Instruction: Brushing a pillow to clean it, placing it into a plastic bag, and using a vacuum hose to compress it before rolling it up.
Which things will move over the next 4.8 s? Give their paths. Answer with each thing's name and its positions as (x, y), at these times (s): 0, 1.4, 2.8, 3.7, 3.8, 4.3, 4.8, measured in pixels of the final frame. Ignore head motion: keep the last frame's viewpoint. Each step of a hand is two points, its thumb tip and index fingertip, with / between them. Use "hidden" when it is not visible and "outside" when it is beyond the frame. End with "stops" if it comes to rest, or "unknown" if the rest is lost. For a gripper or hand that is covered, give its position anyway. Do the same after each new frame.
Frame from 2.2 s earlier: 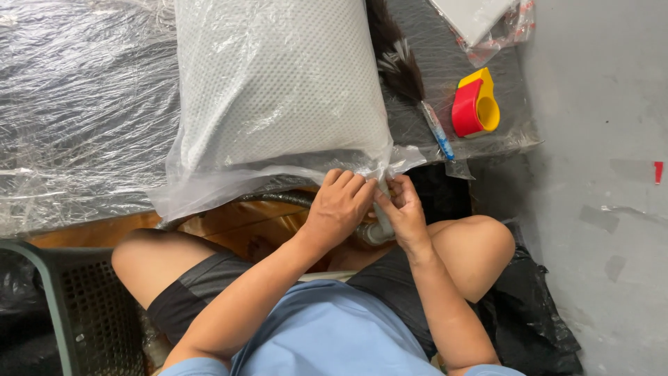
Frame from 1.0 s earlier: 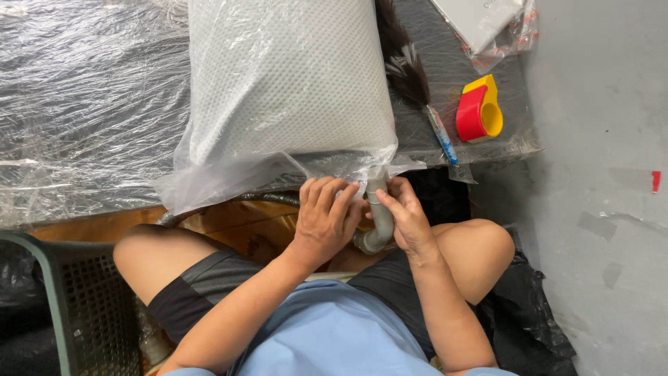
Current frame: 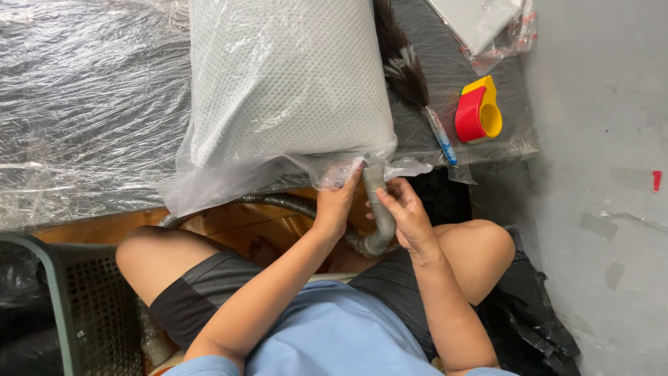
grey vacuum hose: (383, 225) (385, 222) (383, 219) (380, 212) (379, 212) (379, 210) (377, 215)
left hand: (361, 167)/(356, 168) (365, 188)/(364, 187) (377, 194)/(370, 189) (371, 183)/(362, 174) (370, 180)/(362, 175) (355, 173)/(352, 170) (363, 187)/(362, 184)
right hand: (379, 189)/(382, 184) (381, 193)/(390, 169) (383, 167)/(394, 172) (377, 188)/(405, 164) (376, 188)/(399, 167) (379, 183)/(386, 170) (375, 177)/(390, 168)

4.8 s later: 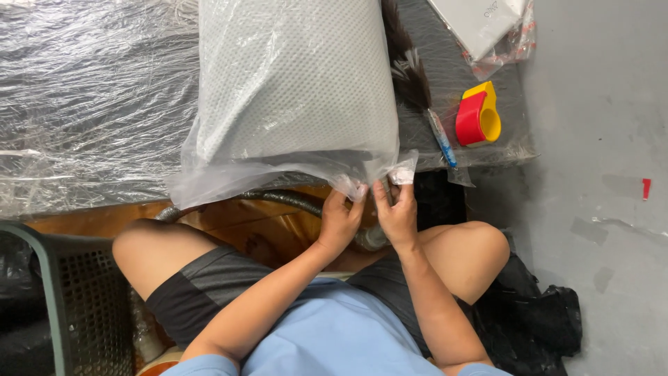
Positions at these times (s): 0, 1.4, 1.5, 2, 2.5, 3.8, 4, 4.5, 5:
white pillow in clear plastic bag: (296, 84) (288, 81) (288, 81) (287, 68) (286, 56) (290, 45) (294, 52) (293, 36) (292, 26)
grey vacuum hose: (378, 217) (368, 215) (368, 215) (367, 211) (363, 213) (363, 220) (367, 226) (366, 221) (364, 213)
left hand: (365, 189)/(364, 186) (352, 190)/(378, 217) (353, 185)/(380, 217) (351, 185)/(377, 222) (350, 187)/(372, 222) (296, 181)/(290, 179) (191, 171)/(214, 168) (225, 125)/(193, 132) (258, 158)/(196, 129)
right hand: (377, 179)/(391, 171) (360, 188)/(371, 177) (358, 187)/(367, 179) (400, 137)/(362, 162) (347, 171)/(338, 175) (343, 177)/(344, 174) (340, 181)/(342, 175) (332, 174)/(336, 166) (336, 174)/(340, 163)

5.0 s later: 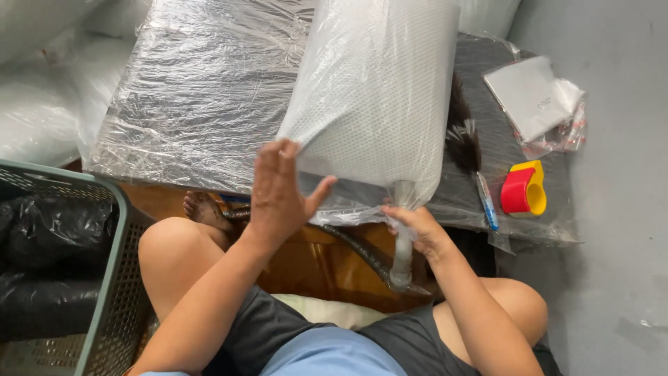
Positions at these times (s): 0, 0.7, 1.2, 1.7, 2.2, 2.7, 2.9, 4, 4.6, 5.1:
white pillow in clear plastic bag: (374, 94) (362, 76) (366, 76) (355, 111) (345, 144) (339, 131) (346, 102) (352, 86) (356, 83) (360, 95)
grey vacuum hose: (402, 253) (397, 248) (400, 241) (397, 243) (396, 244) (393, 238) (395, 237) (392, 245) (393, 245) (394, 253)
cream cushion: (329, 311) (329, 311) (329, 311) (329, 311) (329, 311) outside outside (209, 371) (323, 309) (323, 309)
left hand: (333, 173)/(299, 141) (366, 181)/(365, 183) (376, 183)/(368, 179) (197, 202)/(197, 203) outside outside outside outside outside unknown
right hand: (383, 212)/(387, 205) (375, 211)/(379, 209) (388, 199)/(385, 199) (387, 198)/(383, 197) (389, 190)/(387, 189) (386, 186)/(384, 184) (385, 189)/(384, 189) (381, 199)/(379, 197) (382, 199)/(382, 198) (376, 213)/(381, 210)

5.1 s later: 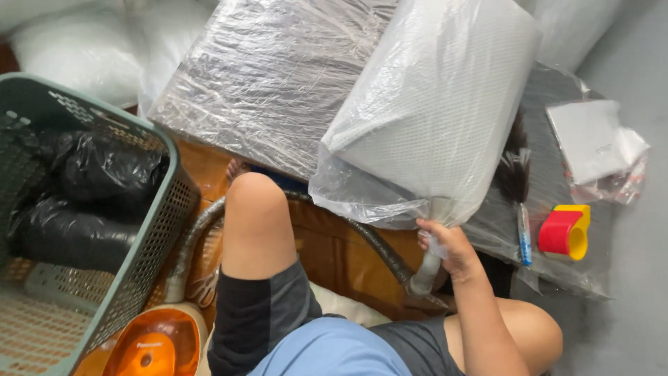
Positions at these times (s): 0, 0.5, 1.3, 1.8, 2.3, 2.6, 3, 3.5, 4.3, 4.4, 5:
right hand: (418, 223)/(423, 221) (415, 226)/(420, 225) (410, 225)/(419, 229) (408, 224)/(415, 229) (401, 224)/(407, 227) (406, 226)/(403, 223) stops

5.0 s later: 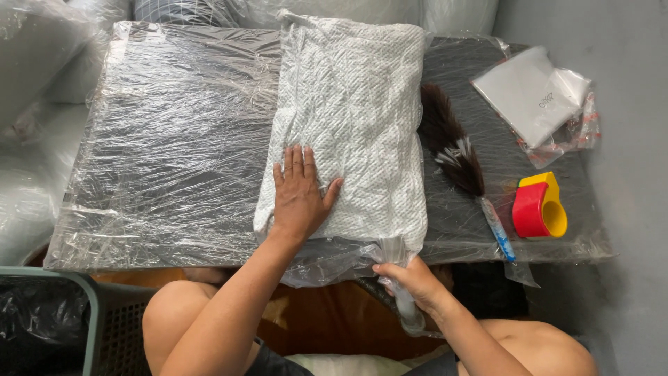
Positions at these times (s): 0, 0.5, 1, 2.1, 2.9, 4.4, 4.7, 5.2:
white pillow in clear plastic bag: (348, 132) (347, 132) (349, 131) (349, 152) (348, 161) (346, 157) stops
grey vacuum hose: (406, 306) (406, 307) (407, 306) (417, 318) (418, 320) stops
left hand: (341, 180)/(305, 150) (340, 181)/(306, 151) (325, 166)/(297, 145) (333, 167)/(306, 133) (388, 197)/(367, 151) (387, 200)/(366, 157) stops
right hand: (380, 269)/(377, 261) (379, 269)/(376, 262) (381, 269)/(377, 257) (383, 285)/(392, 285) (390, 291)/(387, 289) (383, 292)/(390, 289) stops

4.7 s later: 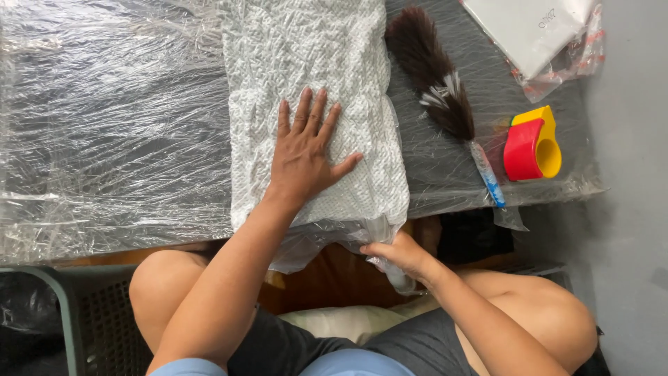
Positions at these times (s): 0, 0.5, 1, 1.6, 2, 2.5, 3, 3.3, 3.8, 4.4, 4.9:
left hand: (362, 157)/(336, 105) (362, 158)/(337, 107) (362, 159)/(336, 108) (362, 162)/(336, 113) (362, 164)/(336, 115) (368, 74)/(334, 34) (367, 70)/(326, 41) (342, 33)/(328, 32) (358, 3)/(341, 24) (337, 14)/outside outside
right hand: (363, 252)/(370, 248) (360, 251)/(366, 245) (358, 250)/(363, 243) (359, 250)/(363, 243) (360, 251)/(364, 244) (359, 251)/(363, 244) (363, 256)/(363, 258) (362, 255)/(362, 256) (363, 260)/(362, 259) (365, 266)/(360, 257) (370, 260)/(363, 250)

